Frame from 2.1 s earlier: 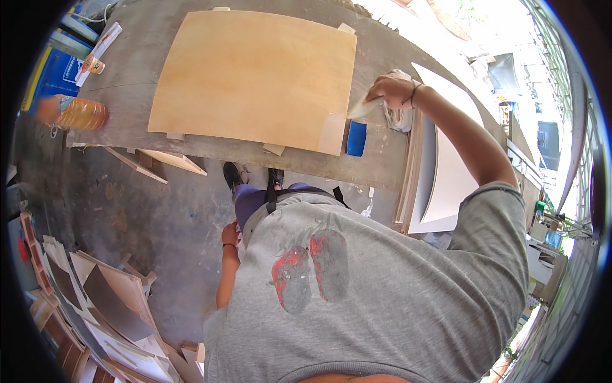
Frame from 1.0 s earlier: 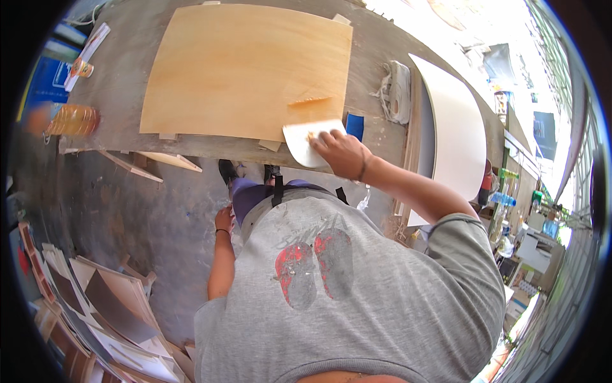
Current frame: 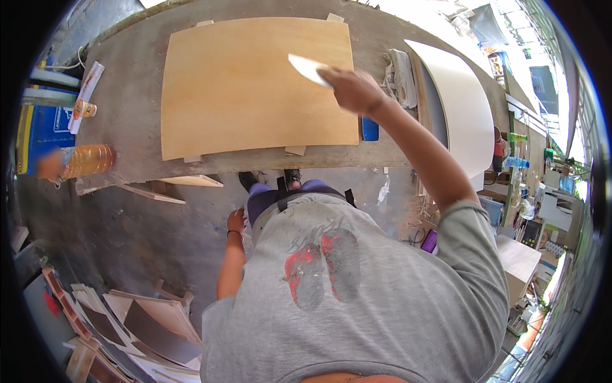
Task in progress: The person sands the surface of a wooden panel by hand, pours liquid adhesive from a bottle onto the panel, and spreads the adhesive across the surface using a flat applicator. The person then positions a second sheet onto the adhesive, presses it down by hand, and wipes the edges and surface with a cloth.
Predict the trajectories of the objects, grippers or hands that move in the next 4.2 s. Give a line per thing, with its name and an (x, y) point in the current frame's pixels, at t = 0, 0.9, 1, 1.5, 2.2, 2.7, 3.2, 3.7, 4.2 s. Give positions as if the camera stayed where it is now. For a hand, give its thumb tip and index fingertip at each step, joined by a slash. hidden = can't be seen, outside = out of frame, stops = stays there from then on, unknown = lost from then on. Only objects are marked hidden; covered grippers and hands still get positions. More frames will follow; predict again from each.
white glue spreader: (308, 69) (301, 73) (311, 98) (319, 111) (331, 125) (243, 115) (81, 125) (108, 131) (158, 76)
plastic bottle of amber adhesive: (79, 161) (79, 161) (79, 161) (79, 161) (79, 161) (81, 141) (147, 127) (141, 130) (91, 135)
left hand: (241, 206)/(242, 208) (207, 218)/(208, 220) (209, 211)/(211, 214) (171, 200)/(176, 198) (80, 167)/(61, 189) (99, 134)/(68, 131) (165, 150)/(121, 123) (166, 155)/(123, 122) (114, 123)/(83, 123)
right hand: (338, 86)/(321, 71) (334, 87)/(315, 80) (343, 114)/(326, 106) (350, 132)/(334, 112) (363, 140)/(344, 129) (279, 142)/(277, 131) (173, 102)/(144, 79) (215, 100)/(165, 95) (219, 79)/(204, 36)

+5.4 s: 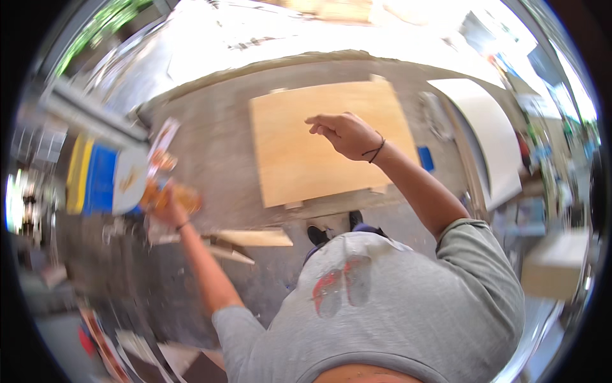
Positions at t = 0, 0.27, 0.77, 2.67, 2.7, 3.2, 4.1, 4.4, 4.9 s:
white glue spreader: (129, 179) (135, 163) stops
plastic bottle of amber adhesive: (167, 196) (171, 188) stops
light plywood panel: (330, 141) (330, 141) (330, 141) (493, 156) (499, 152) (490, 153) (490, 153) hidden hidden
left hand: (171, 183)/(153, 193) (172, 177)/(151, 187) (233, 181)/(224, 186) (458, 108)/(440, 110) (457, 107)/(440, 109) (384, 215)/(378, 217) (348, 381)/(352, 376) outside outside/(271, 380)
right hand: (325, 131)/(310, 119) (418, 154)/(414, 152) (414, 137)/(414, 139) (529, 198)/(519, 202) (532, 198)/(523, 201) (484, 152)/(478, 151) (353, 376)/(345, 381) outside (273, 380)/(273, 377)

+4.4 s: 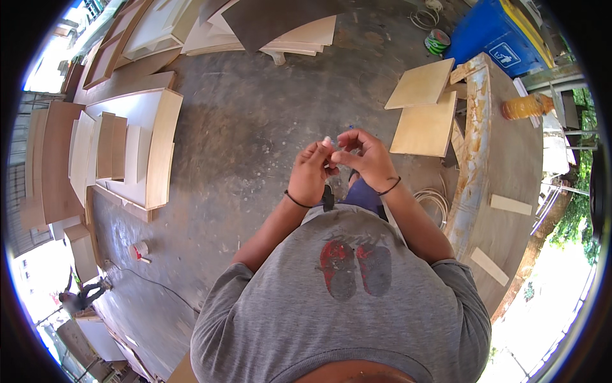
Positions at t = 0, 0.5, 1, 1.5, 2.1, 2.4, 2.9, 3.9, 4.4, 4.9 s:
left hand: (324, 142)/(331, 153) (367, 74)/(375, 75) (389, 39)/(392, 46) (387, 31)/(386, 30) (341, 9)/(341, 12) (330, 7)/(333, 11) (325, 5)/(331, 7) (380, 5)/(383, 11) (303, 77)/(302, 80) (306, 86)/(305, 92)
right hand: (336, 152)/(342, 141) (371, 77)/(355, 79) (392, 51)/(395, 38) (394, 29)/(398, 6) (352, 12)/outside (334, 15)/(331, 4) (334, 4)/(318, 15) (398, 26)/(391, 25) (434, 88)/(438, 98) (423, 78)/(423, 89)

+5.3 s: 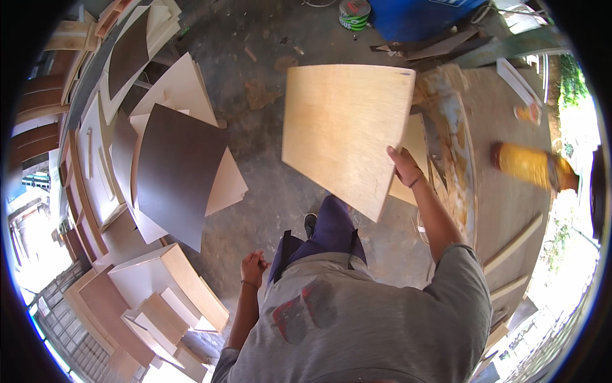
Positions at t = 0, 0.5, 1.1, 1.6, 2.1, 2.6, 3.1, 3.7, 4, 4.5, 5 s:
light plywood panel: (346, 132) (385, 275) (466, 324) (499, 299) (501, 275) stops
laminate sheet, dark brown with pale back: (179, 172) (179, 172) (179, 172) (179, 172) (179, 172) (179, 172) (179, 172) (179, 172) (179, 172) (181, 177) (188, 252)
blue plastic scraper block: hidden (479, 321) (479, 321) (479, 321) (479, 321) (455, 335) hidden hidden hidden hidden hidden
left hand: (259, 251)/(263, 252) (263, 216)/(274, 207) (423, 228)/(430, 224) (463, 210)/(466, 207) (451, 208)/(455, 207) (398, 233)/(395, 233) (303, 281)/(304, 278) (288, 321)/(293, 321) (282, 318)/(293, 316) (244, 305)/(256, 302) (182, 289)/(185, 280)
right hand: (387, 148)/(384, 145) (431, 323)/(419, 299) (458, 346)/(461, 324) (491, 300)/(487, 286) (489, 296)/(485, 287) (464, 317)/(459, 320) (456, 315)/(457, 313) (302, 302)/(298, 295) (232, 227)/(240, 222) (215, 175)/(215, 180) (248, 270)/(239, 255)

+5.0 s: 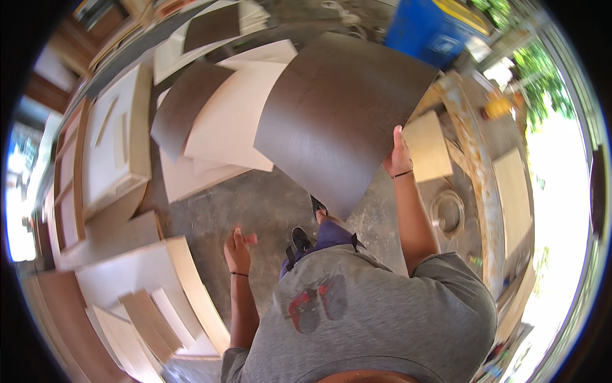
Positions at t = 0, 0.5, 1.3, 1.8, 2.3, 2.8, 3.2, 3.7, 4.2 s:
laminate sheet, dark brown with pale back: (339, 115) (466, 204) (492, 257) (523, 241) (540, 219) (532, 211) (528, 208) stops
left hand: (239, 232)/(242, 226) (465, 193)/(444, 156) (482, 246)/(485, 230) (500, 201)/(501, 196) (495, 173)/(491, 174) (480, 160)/(478, 163) (476, 159)/(473, 162) (475, 160)/(472, 163) (477, 157)/(475, 157)
right hand: (397, 126)/(381, 126) (440, 241)/(439, 241) (443, 309)/(432, 310) (500, 316)/(499, 314) (544, 274)/(544, 272) (545, 242)/(542, 238) (541, 239)/(541, 237) stops

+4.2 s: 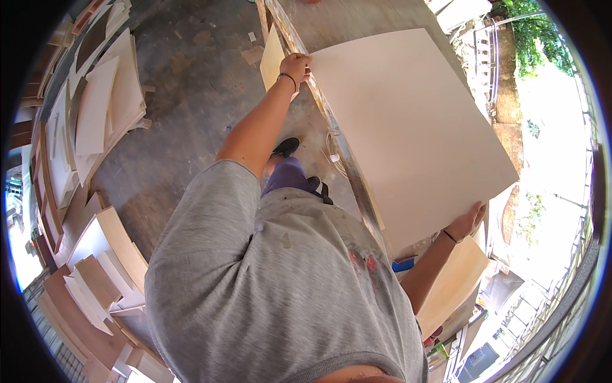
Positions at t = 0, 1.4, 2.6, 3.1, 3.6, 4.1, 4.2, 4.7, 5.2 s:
laminate sheet, dark brown with pale back: (411, 132) (393, 144) (391, 116) (389, 129) (398, 128) (399, 135) (400, 137) (402, 138) (406, 133)
left hand: (310, 58)/(308, 60) (335, 111)/(326, 110) (391, 33)/(380, 26) (401, 33)/(402, 28) (431, 74)/(430, 64) (452, 158)/(452, 150) (452, 159)/(452, 149) (451, 163)/(456, 150) (371, 63)/(380, 40)
right hand: (480, 203)/(480, 195) (446, 188)/(444, 186) (431, 189)/(434, 190) (429, 192)/(434, 193) (430, 194)/(436, 195) (428, 191)/(432, 193) (427, 190)/(431, 193) (410, 179)/(422, 188) (382, 187)/(399, 199)

